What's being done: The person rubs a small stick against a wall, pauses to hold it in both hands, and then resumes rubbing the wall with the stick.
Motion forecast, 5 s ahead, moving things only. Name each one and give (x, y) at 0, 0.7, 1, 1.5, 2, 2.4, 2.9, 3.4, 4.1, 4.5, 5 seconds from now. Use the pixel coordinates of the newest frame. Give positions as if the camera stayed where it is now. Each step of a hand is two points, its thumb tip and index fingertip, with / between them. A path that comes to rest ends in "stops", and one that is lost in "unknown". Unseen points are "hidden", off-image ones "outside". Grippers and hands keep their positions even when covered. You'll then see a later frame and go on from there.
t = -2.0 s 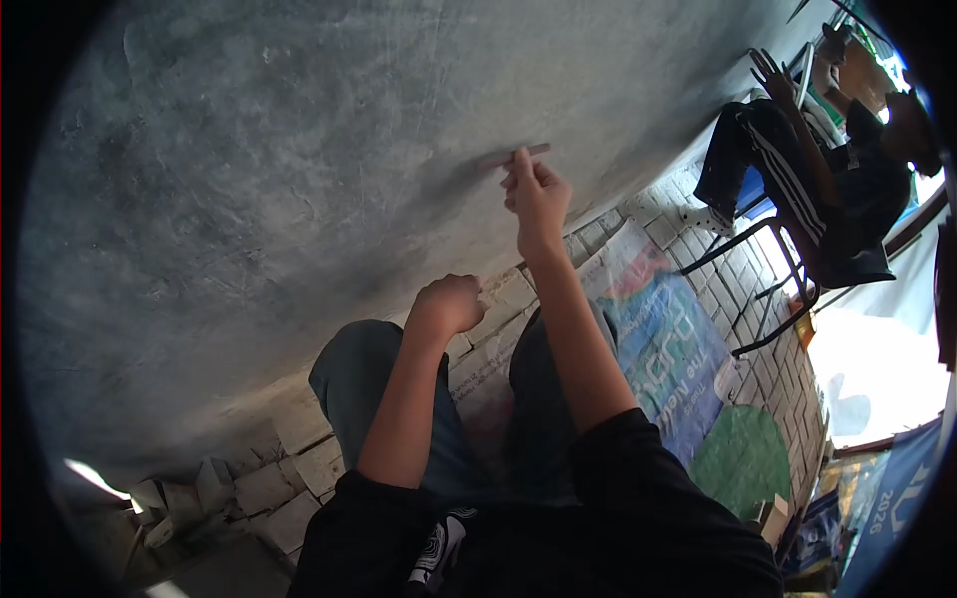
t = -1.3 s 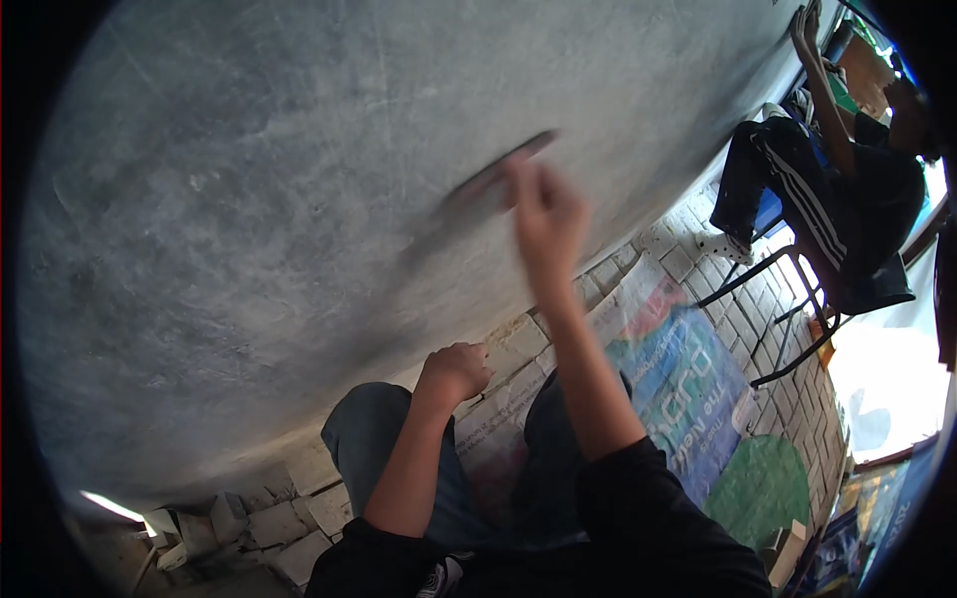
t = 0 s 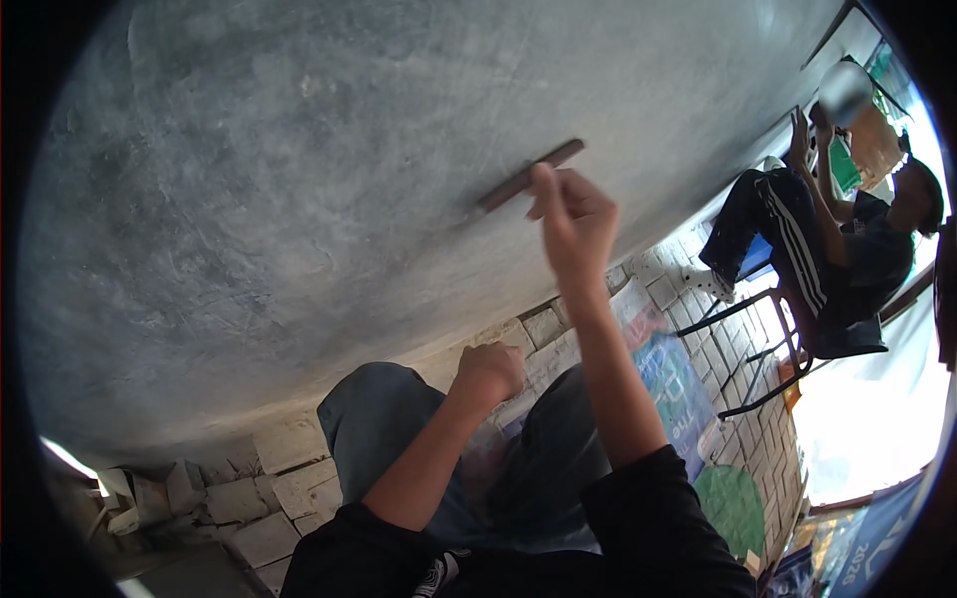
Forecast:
small brown stick: (531, 175) (547, 183) (512, 197) (521, 198) (596, 174) (525, 204) (578, 190) (526, 209) (587, 194) (588, 197) (580, 284)
left hand: (522, 374)/(507, 365) (525, 375)/(515, 358) (515, 377)/(504, 356) (516, 377)/(507, 356) (516, 377)/(504, 356) (525, 381)/(513, 359) (518, 382)/(508, 363) (509, 375)/(494, 357) (492, 386)/(490, 372) (491, 374)/(492, 362) (517, 287)/(538, 295)
right hand: (558, 156)/(548, 180) (565, 177)/(551, 195) (550, 175)/(541, 193) (529, 191)/(531, 214) (585, 173)/(571, 195) (566, 185)/(558, 199) (584, 183)/(571, 201) (527, 205)/(520, 223) (583, 192)/(572, 214) (601, 190)/(581, 205) (593, 273)/(580, 292)

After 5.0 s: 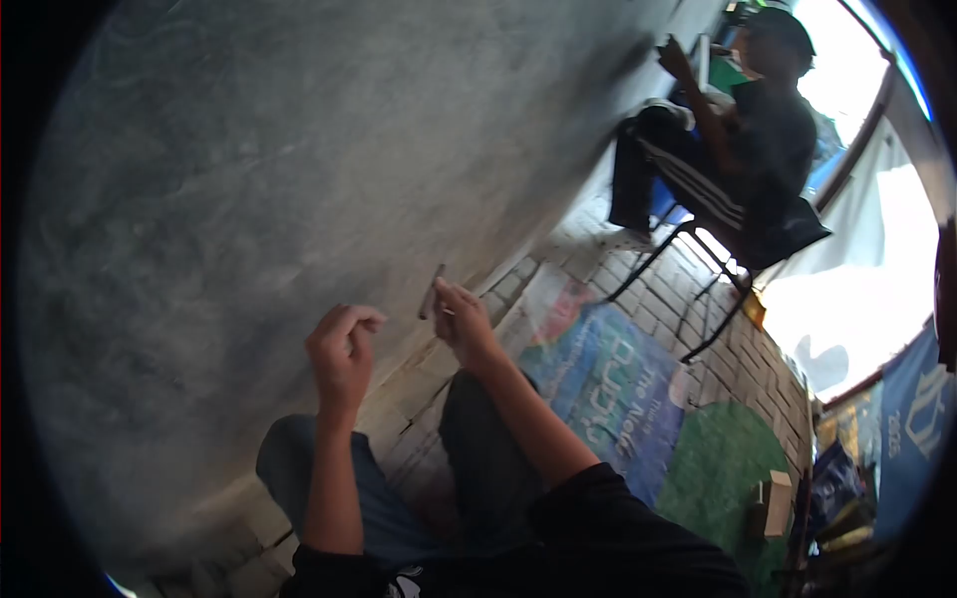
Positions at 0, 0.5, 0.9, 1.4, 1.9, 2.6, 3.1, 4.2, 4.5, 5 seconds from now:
small brown stick: (432, 292) (421, 309) (406, 320) (343, 221) (353, 274) (341, 272) (343, 300) (338, 193) (384, 243) (380, 258)
left hand: (352, 316)/(373, 317) (410, 323)/(409, 313) (407, 351)/(398, 330) (336, 246)/(339, 220) (340, 294)/(354, 269) (325, 296)/(345, 270) (336, 316)/(352, 294) (329, 228)/(343, 196) (379, 267)/(392, 245) (379, 276)/(389, 252)
right hand: (441, 278)/(435, 299) (426, 300)/(419, 316) (409, 326)/(412, 335) (423, 324)/(421, 320) (415, 335)/(412, 328) (410, 364)/(406, 360) (416, 373)/(415, 369) (419, 380)/(417, 376) (421, 383)/(417, 380) (422, 384)/(414, 368)

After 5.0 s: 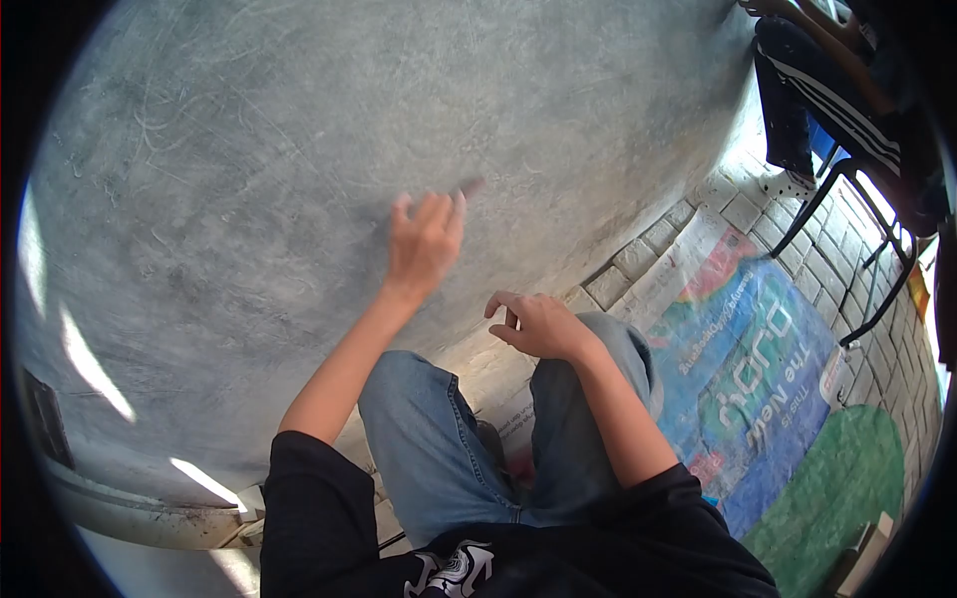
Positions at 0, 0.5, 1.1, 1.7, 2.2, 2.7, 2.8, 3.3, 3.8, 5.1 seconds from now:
small brown stick: (449, 202) (447, 176) (467, 164) (446, 165) (471, 151) (503, 202) (463, 187) (430, 133) (451, 185) (389, 290)
left hand: (450, 219)/(457, 196) (447, 200)/(456, 179) (465, 194)/(479, 176) (435, 184)/(458, 171) (490, 170)/(514, 163) (485, 211)/(505, 205) (455, 196)/(472, 188) (409, 159)/(435, 131) (439, 204)/(453, 183) (374, 320)/(384, 264)
right hand: (498, 328)/(496, 311) (499, 329)/(496, 312) (496, 327)/(493, 302) (498, 332)/(498, 317) (495, 331)/(493, 317) (506, 328)/(503, 314) (509, 333)/(505, 319) (499, 330)/(496, 317) (503, 326)/(500, 315) (433, 289)/(436, 272)

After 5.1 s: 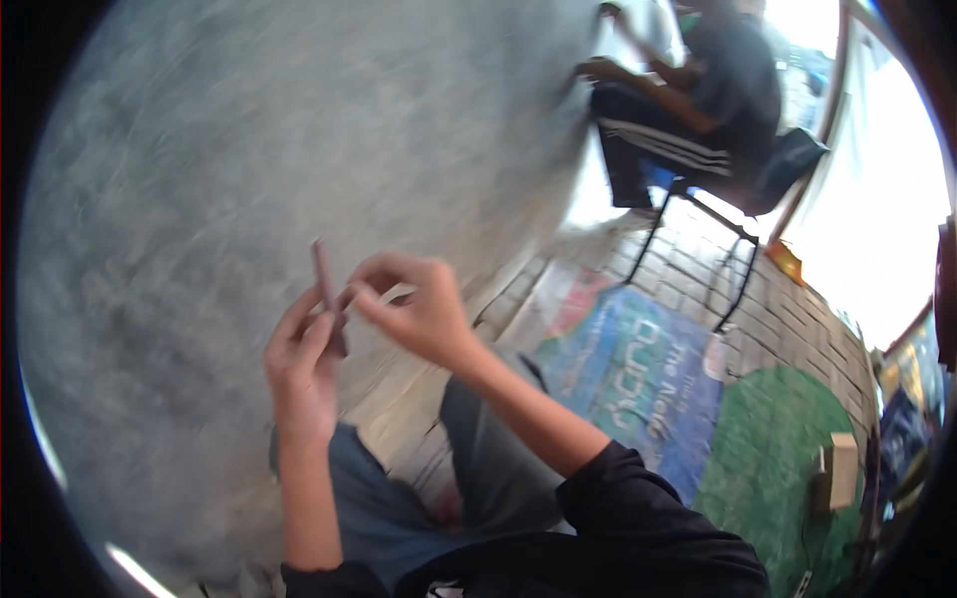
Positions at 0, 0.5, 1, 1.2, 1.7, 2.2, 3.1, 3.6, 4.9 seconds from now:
small brown stick: (329, 298) (324, 307) (323, 240) (306, 220) (187, 134) (210, 162) (244, 190) (267, 174) (291, 190)
left hand: (322, 314)/(323, 283) (315, 333)/(316, 297) (313, 254)/(318, 230) (290, 230)/(300, 206) (173, 154)/(192, 121) (198, 181)/(214, 151) (217, 210)/(239, 185) (243, 217)/(274, 202) (376, 424)/(378, 402)
right hand: (360, 290)/(359, 283) (355, 308)/(346, 292) (338, 243)/(336, 227) (319, 221)/(322, 205) (236, 82)/(237, 77) (267, 117)/(250, 131) (248, 186)/(235, 191) (269, 175)/(261, 172) (297, 193)/(300, 195)

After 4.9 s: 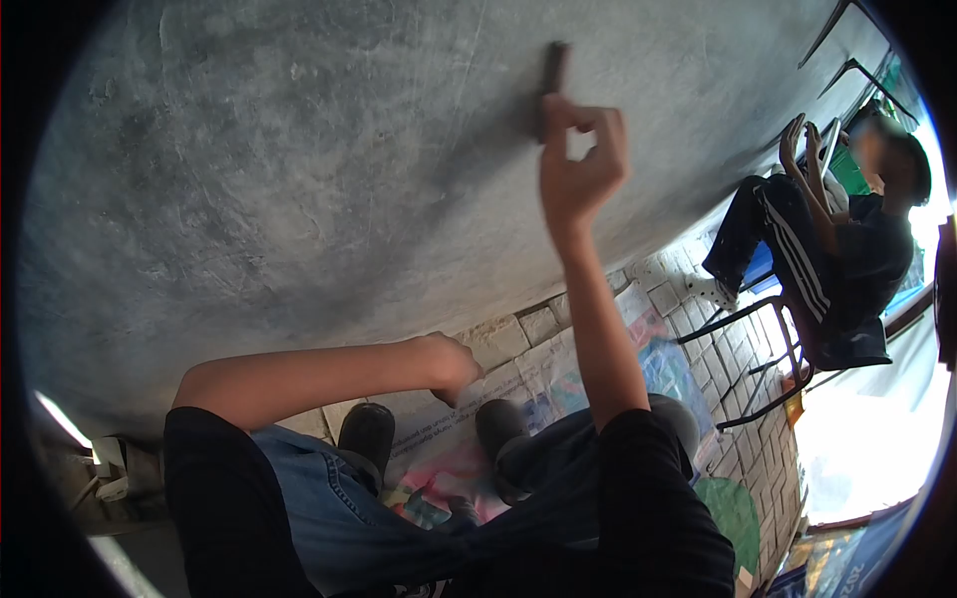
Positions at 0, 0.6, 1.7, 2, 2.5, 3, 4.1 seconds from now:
small brown stick: (552, 93) (569, 103) (482, 71) (474, 75) (494, 76) (505, 64) (583, 15)
left hand: (452, 409)/(459, 379) (441, 422)/(448, 395) (434, 423)/(437, 403) (440, 430)/(442, 410) (436, 428)/(439, 410) (432, 404)/(436, 387) (440, 404)/(439, 388)
right hand: (558, 102)/(560, 109) (581, 117)/(578, 114) (514, 84)/(506, 70) (516, 85)/(494, 69) (516, 78)/(515, 68) (534, 78)/(517, 63) (591, 26)/(581, 18)

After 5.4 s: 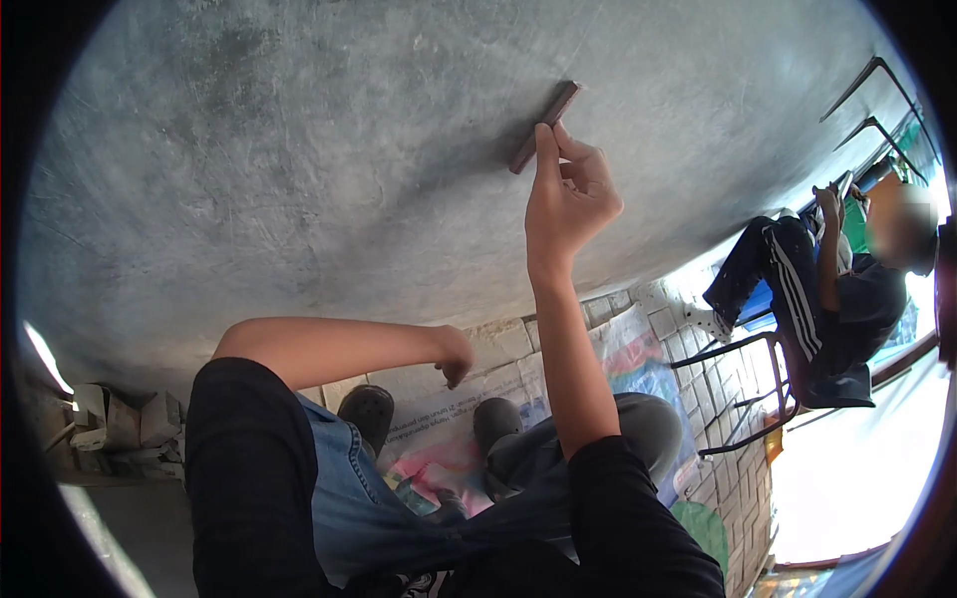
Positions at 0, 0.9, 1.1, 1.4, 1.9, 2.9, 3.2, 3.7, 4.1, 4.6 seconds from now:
small brown stick: (544, 127) (575, 107) (608, 77) (571, 115) (601, 82) (567, 116) (590, 87) (569, 121) (609, 61) (600, 73)
left hand: (446, 390)/(447, 378) (429, 374)/(436, 363) (412, 373)/(424, 361) (410, 383)/(416, 377) (416, 365)/(419, 362) (411, 365)/(414, 360) (416, 359)/(419, 359) (420, 360)/(425, 359) (405, 362)/(410, 361) (420, 357)/(424, 356)
right hand: (547, 131)/(552, 134) (577, 113)/(582, 117) (605, 76)/(610, 86) (574, 120)/(582, 125) (600, 84)/(608, 94) (570, 123)/(581, 143) (592, 91)/(600, 115) (569, 126)/(582, 151) (606, 67)/(613, 98) (599, 73)/(612, 104)

